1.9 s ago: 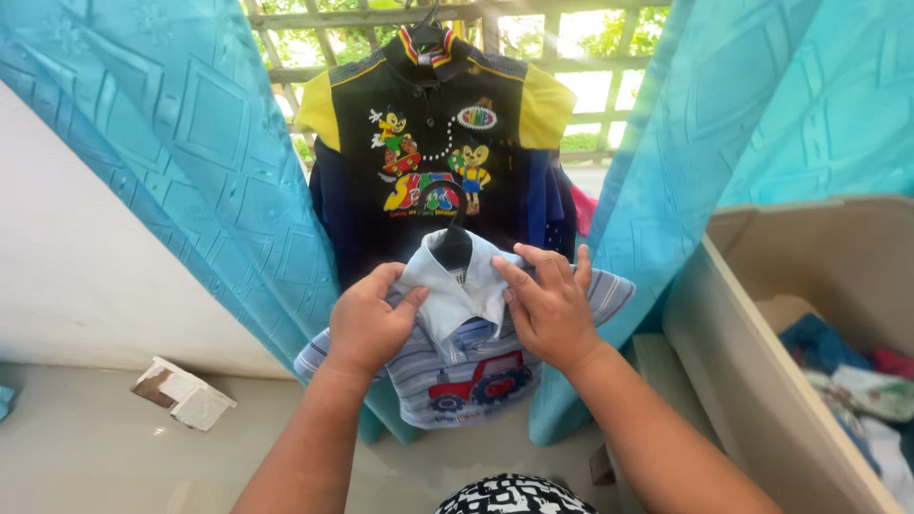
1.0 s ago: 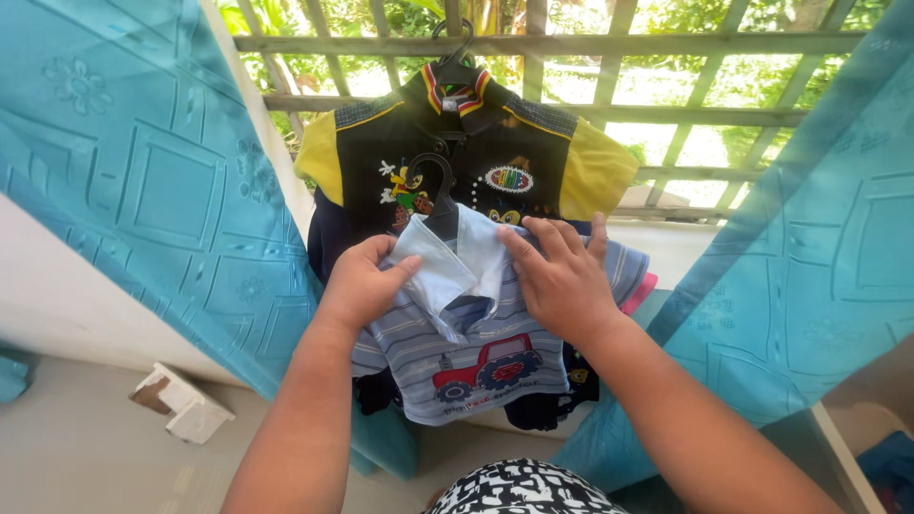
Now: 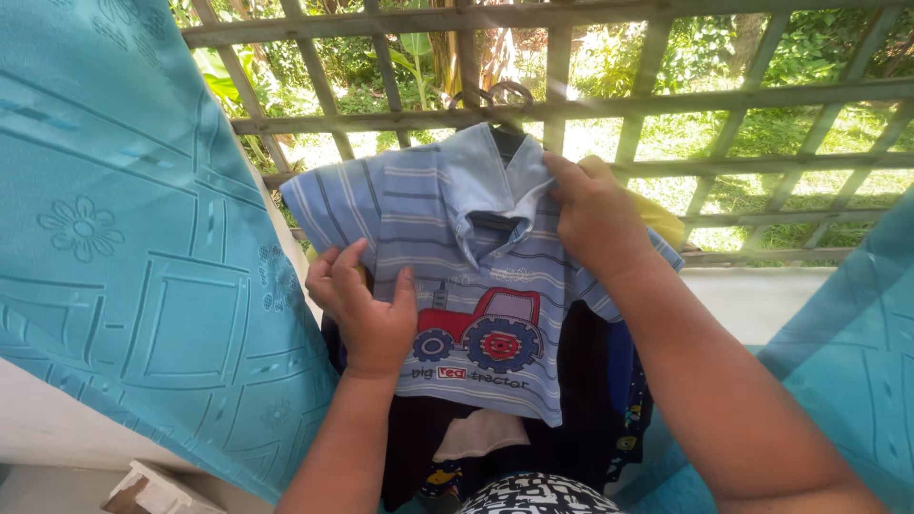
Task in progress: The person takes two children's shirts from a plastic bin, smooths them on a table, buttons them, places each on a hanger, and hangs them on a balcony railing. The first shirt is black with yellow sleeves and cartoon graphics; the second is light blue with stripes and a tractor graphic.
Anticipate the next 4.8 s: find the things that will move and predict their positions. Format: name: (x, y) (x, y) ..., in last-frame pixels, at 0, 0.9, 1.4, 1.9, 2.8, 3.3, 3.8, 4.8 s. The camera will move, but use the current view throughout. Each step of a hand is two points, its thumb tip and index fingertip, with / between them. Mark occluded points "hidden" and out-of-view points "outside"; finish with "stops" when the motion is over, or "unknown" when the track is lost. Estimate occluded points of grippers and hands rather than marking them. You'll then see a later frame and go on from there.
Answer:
light blue striped tractor shirt on a black hanger: (480, 278) (465, 252) (455, 234) (458, 231) (477, 235) (487, 238) (496, 251) (495, 247)
left hand: (407, 274)/(363, 243) (406, 273)/(378, 248) (379, 268)/(382, 259) (375, 275)/(387, 273) (460, 260)/(447, 230) (465, 207)/(459, 185) (477, 216)/(468, 214) (488, 217)/(488, 205)
right hand: (562, 194)/(547, 157) (534, 215)/(526, 191) (529, 286)/(541, 269) (536, 268)/(520, 259) (525, 324)/(512, 276) (518, 272)/(516, 262) (497, 230)/(502, 213) (501, 221)/(511, 218)

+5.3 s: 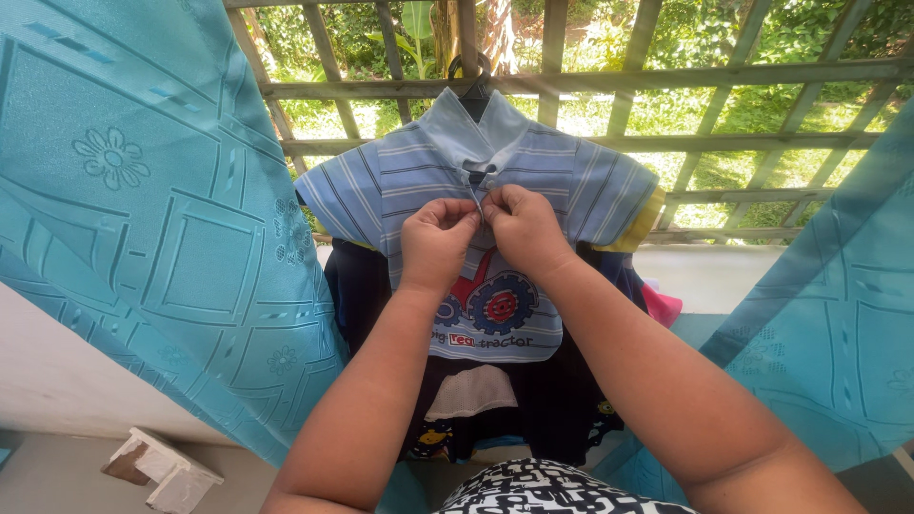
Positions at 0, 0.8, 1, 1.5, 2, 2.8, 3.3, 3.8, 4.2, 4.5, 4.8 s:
light blue striped tractor shirt on a black hanger: (478, 240) (480, 245) (480, 245) (486, 251) (489, 248) (485, 256) stops
left hand: (476, 215)/(473, 205) (480, 213)/(467, 199) (471, 207)/(464, 201) (480, 189)/(465, 181) (473, 190)/(472, 191) (471, 201)/(468, 196) (465, 201)/(471, 197) (475, 204)/(472, 206) (479, 198)/(475, 205) stops
right hand: (487, 206)/(483, 208) (490, 203)/(485, 201) (484, 216)/(486, 214) (494, 198)/(496, 184) (486, 188)/(496, 183) (479, 198)/(486, 200) (476, 193)/(477, 200) (478, 194)/(475, 198) (479, 186)/(476, 199) (490, 182)/(482, 195) (486, 191)/(481, 204)

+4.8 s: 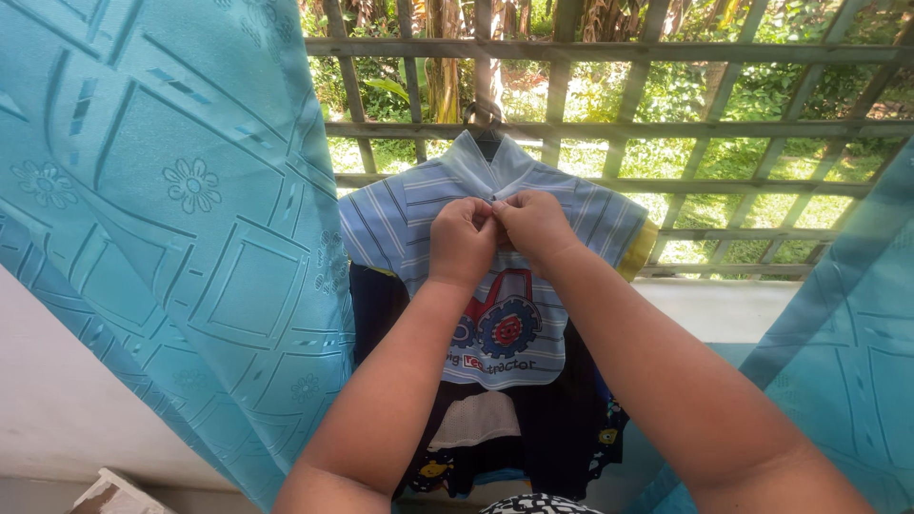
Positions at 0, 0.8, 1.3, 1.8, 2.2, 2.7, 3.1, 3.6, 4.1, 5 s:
light blue striped tractor shirt on a black hanger: (496, 264) (492, 263) (489, 255) (493, 242) (492, 241) (479, 233) (471, 240) (476, 247) stops
left hand: (497, 212)/(490, 214) (482, 198)/(488, 204) (420, 226)/(407, 201) (377, 205)/(366, 190) (405, 256)/(398, 237) (405, 271)/(391, 264) (386, 292)/(386, 291) (436, 306)/(405, 277) (474, 270)/(473, 233) (471, 276)/(472, 234)
right hand: (497, 200)/(492, 213) (495, 198)/(487, 206) (536, 237)/(549, 189) (550, 249)/(559, 189) (558, 263)/(557, 230) (549, 259)/(583, 248) (555, 274)/(562, 277) (527, 288)/(535, 263) (495, 286)/(488, 254) (500, 303)/(497, 267)

